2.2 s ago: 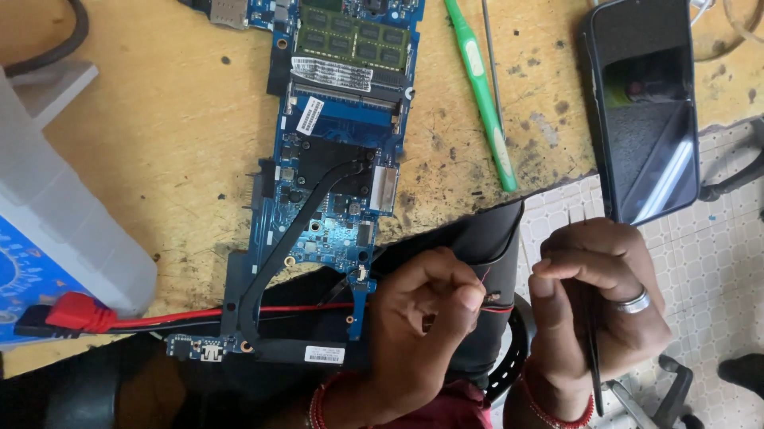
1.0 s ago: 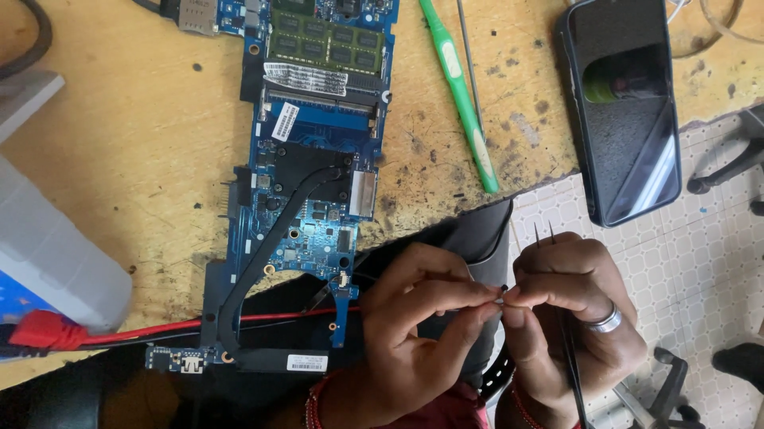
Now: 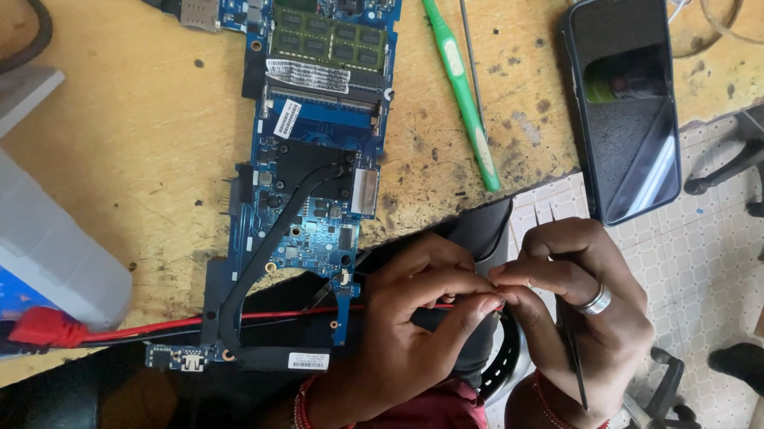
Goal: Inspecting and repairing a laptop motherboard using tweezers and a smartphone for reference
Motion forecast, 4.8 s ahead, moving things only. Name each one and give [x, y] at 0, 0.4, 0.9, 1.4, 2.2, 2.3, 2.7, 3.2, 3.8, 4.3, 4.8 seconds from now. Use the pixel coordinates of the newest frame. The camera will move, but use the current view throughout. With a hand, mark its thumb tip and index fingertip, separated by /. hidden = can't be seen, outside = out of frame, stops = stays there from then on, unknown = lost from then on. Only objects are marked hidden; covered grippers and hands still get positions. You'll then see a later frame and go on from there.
black tweezers: [563, 312] [566, 316] [567, 301] [561, 302] [562, 308] [566, 308] [565, 312] [562, 319] [583, 332] [584, 358] [586, 338]
short thin wire with small connector: [487, 294] [487, 290] [492, 276] [486, 276] [482, 273] [479, 273] [476, 277] [492, 285] [489, 301] [485, 310] [506, 323]
left hand: [496, 293]/[499, 291] [496, 289]/[496, 281] [478, 279]/[504, 279] [488, 279]/[495, 276] [490, 276]/[487, 281] [489, 276]/[483, 279] [492, 288]/[473, 269] [500, 285]/[500, 281] [497, 306]/[496, 318] [502, 317]/[502, 319] [511, 313]/[508, 326]
right hand: [501, 279]/[497, 270] [507, 284]/[504, 276] [521, 266]/[514, 267] [512, 266]/[503, 270] [513, 265]/[493, 254] [517, 267]/[502, 250] [504, 269]/[497, 267] [515, 275]/[508, 279] [518, 299]/[530, 279] [511, 316]/[528, 314] [512, 320]/[523, 331]

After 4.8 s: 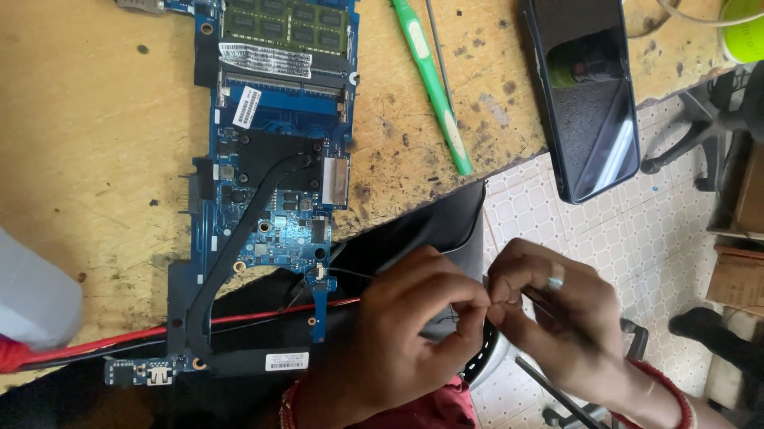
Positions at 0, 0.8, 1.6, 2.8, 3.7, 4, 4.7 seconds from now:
black tweezers: [554, 313] [530, 330] [548, 323] [542, 326] [545, 291] [530, 320] [537, 326]
short thin wire with small connector: [477, 306] [451, 293] [452, 291] [446, 294] [451, 304] [442, 292] [446, 293]
left hand: [482, 295]/[478, 309] [469, 293]/[473, 302] [469, 295]/[469, 304] [461, 294]/[461, 302] [457, 294]/[452, 299] [454, 287]/[454, 298] [468, 294]/[463, 302]
right hand: [483, 303]/[495, 312] [479, 293]/[498, 289] [492, 284]/[504, 285] [488, 291]/[495, 286] [483, 291]/[471, 297] [475, 291]/[485, 279] [478, 292]/[483, 287]

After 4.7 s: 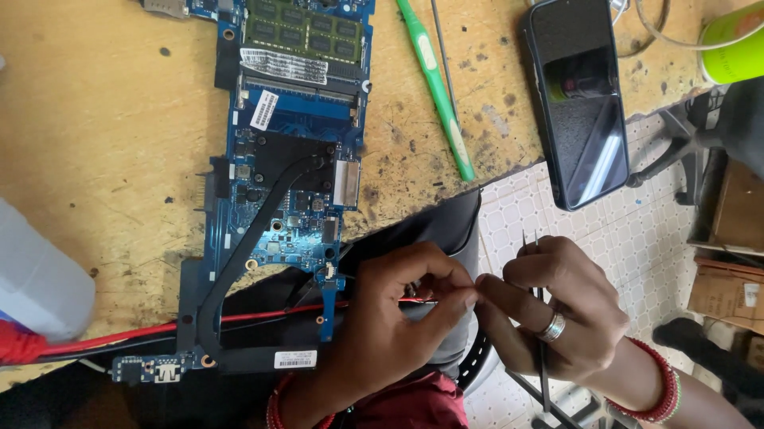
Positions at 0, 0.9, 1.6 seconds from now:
black tweezers: [540, 322] [548, 324] [567, 322]
short thin wire with small connector: [451, 291] [460, 294] [492, 299]
left hand: [473, 291]/[468, 299] [473, 285]/[470, 299] [494, 311]/[489, 311]
right hand: [483, 289]/[487, 285] [486, 291]/[491, 285] [498, 296]/[500, 321]

